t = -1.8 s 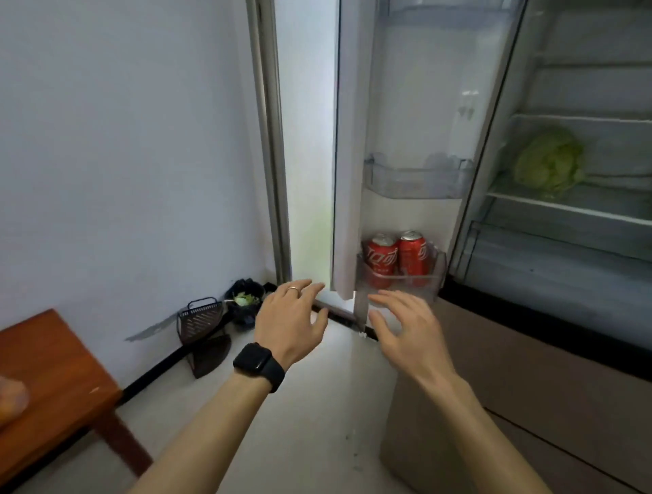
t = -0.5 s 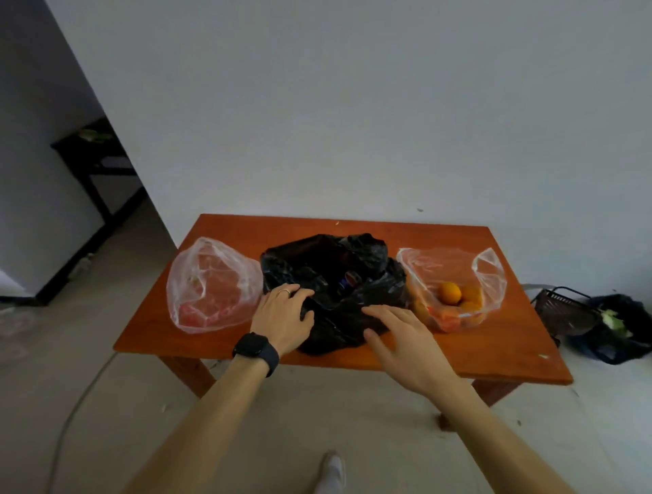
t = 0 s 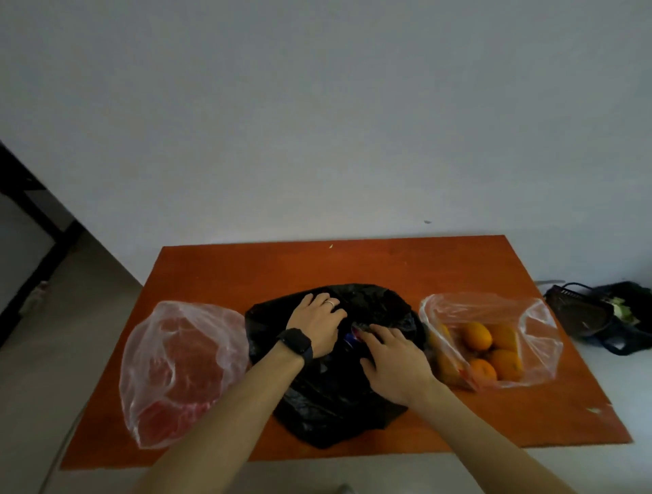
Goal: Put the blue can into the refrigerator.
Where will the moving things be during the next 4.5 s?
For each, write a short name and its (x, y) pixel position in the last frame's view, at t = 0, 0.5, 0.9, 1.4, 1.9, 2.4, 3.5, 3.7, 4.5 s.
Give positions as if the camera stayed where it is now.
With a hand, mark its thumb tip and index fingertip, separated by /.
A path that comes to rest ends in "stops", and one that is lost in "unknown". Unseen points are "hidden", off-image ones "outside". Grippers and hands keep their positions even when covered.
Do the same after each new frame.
blue Pepsi can: hidden (358, 333) (358, 333) (357, 331) (368, 286) (568, 351) hidden hidden hidden
blue Pepsi can: (354, 337) (354, 337) (354, 337) (390, 330) (392, 313) (643, 439) hidden hidden hidden
left hand: (335, 323)/(343, 306) (354, 310)/(376, 306) (358, 311)/(385, 314) (352, 326)/(373, 325) (368, 308)/(381, 286) (580, 366)/(599, 322) unknown
right hand: (361, 354)/(361, 325) (395, 349)/(408, 319) (402, 353)/(415, 325) (383, 347)/(407, 332) (378, 328)/(412, 307) (615, 419)/outside unknown

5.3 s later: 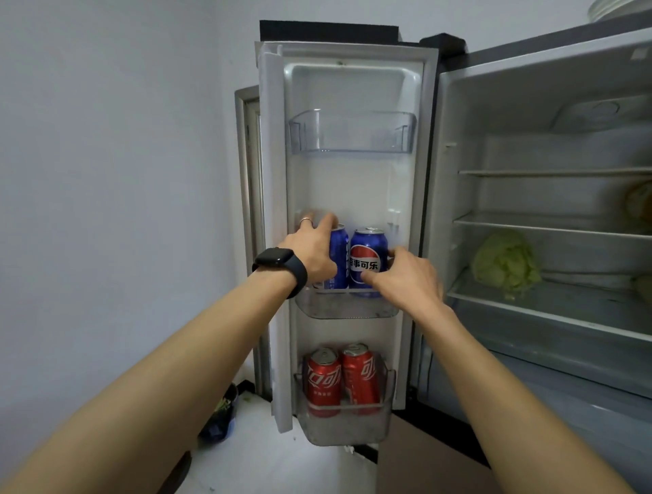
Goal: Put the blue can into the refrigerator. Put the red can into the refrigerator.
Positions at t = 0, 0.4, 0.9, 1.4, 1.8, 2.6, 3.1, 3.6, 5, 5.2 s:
blue Pepsi can: (334, 259) (331, 258) (326, 260) (328, 259) (312, 261) (333, 258) (327, 259) (318, 260) stops
left hand: (329, 262)/(334, 224) (333, 265)/(328, 220) (327, 259)/(318, 222) (321, 257)/(319, 219) (296, 276)/(295, 242) (339, 270)/(321, 227) (323, 265)/(320, 221) (241, 353)/(249, 313) unknown
right hand: (359, 271)/(386, 258) (359, 270)/(388, 257) (351, 266)/(377, 260) (365, 274)/(383, 257) (354, 278)/(369, 253) (359, 276)/(383, 258) (372, 273)/(391, 254) (289, 368)/(289, 337) outside outside

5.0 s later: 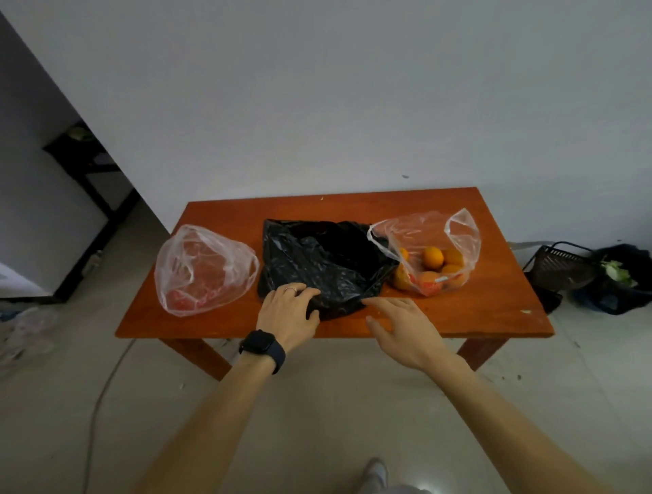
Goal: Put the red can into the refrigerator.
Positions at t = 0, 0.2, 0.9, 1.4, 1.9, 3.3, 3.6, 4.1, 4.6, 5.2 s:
red Coca-Cola can: hidden hidden (301, 288) (310, 291) (310, 284) (581, 363) outside hidden hidden hidden
red Coca-Cola can: hidden hidden (335, 283) (340, 278) (339, 283) (651, 444) hidden hidden hidden hidden
left hand: (317, 309)/(317, 287) (317, 276)/(317, 259) (281, 289)/(280, 283) (307, 296)/(314, 281) (303, 300)/(312, 277) (583, 406)/(635, 361) outside unknown
right hand: (369, 317)/(364, 297) (356, 280)/(358, 266) (335, 282)/(343, 276) (344, 280)/(353, 293) (326, 280)/(349, 299) (601, 429)/outside unknown

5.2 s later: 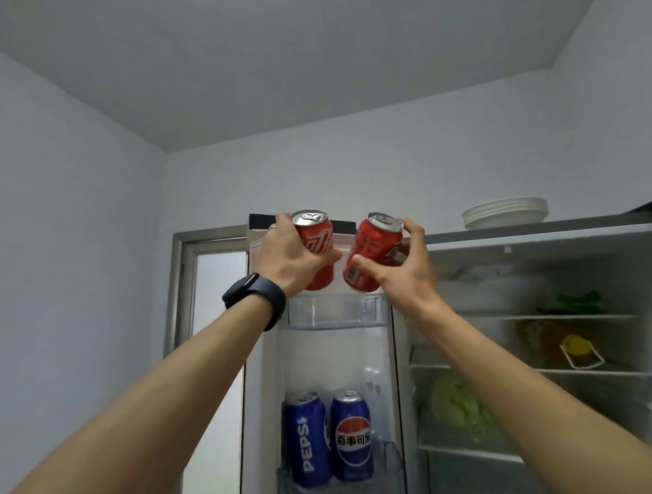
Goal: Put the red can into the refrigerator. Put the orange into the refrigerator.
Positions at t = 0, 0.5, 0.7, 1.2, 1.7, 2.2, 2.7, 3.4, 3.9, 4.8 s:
red Coca-Cola can: (313, 250) (308, 284) (308, 285) (308, 285) (310, 287) (315, 290) stops
red Coca-Cola can: (373, 252) (351, 282) (347, 285) (345, 285) (350, 286) stops
left hand: (343, 250)/(300, 224) (335, 292)/(309, 264) (314, 292)/(307, 266) (328, 296)/(312, 258) (322, 281)/(309, 250) outside/(145, 429) unknown
right hand: (353, 258)/(393, 220) (340, 288)/(364, 258) (358, 301)/(369, 267) (346, 291)/(356, 263) (366, 278)/(363, 271) (222, 443)/(220, 397) unknown

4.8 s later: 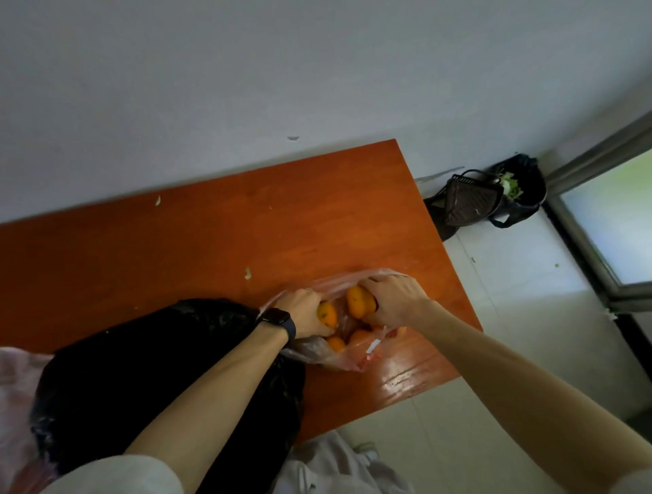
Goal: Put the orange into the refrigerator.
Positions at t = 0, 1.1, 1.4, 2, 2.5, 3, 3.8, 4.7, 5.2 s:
orange: (326, 314) (550, 390) outside hidden hidden hidden hidden hidden outside
orange: (360, 301) (606, 442) outside hidden hidden hidden hidden outside hidden
left hand: (333, 331)/(323, 314) (556, 424)/(577, 365) outside unknown
right hand: (360, 319)/(357, 282) (584, 473)/(640, 425) outside unknown

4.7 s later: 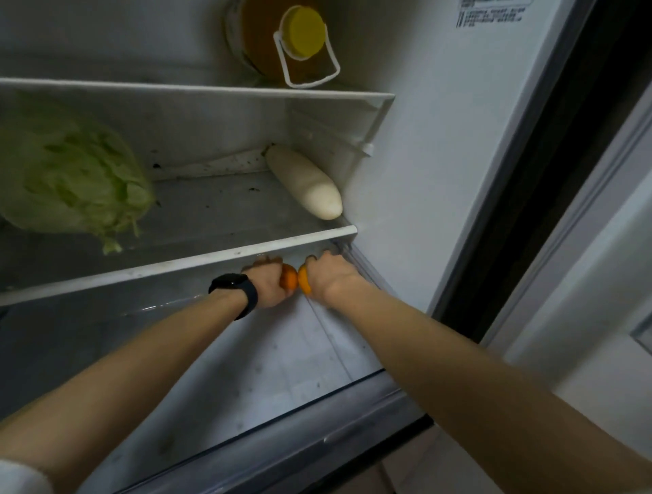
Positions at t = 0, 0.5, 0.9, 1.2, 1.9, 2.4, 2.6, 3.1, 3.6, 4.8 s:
left hand: (293, 286)/(285, 285) (291, 288)/(280, 264) (285, 317)/(267, 299) (345, 351)/(325, 303) unknown
right hand: (314, 273)/(315, 263) (320, 280)/(318, 266) (332, 331)/(334, 314) (397, 370)/(360, 320) unknown

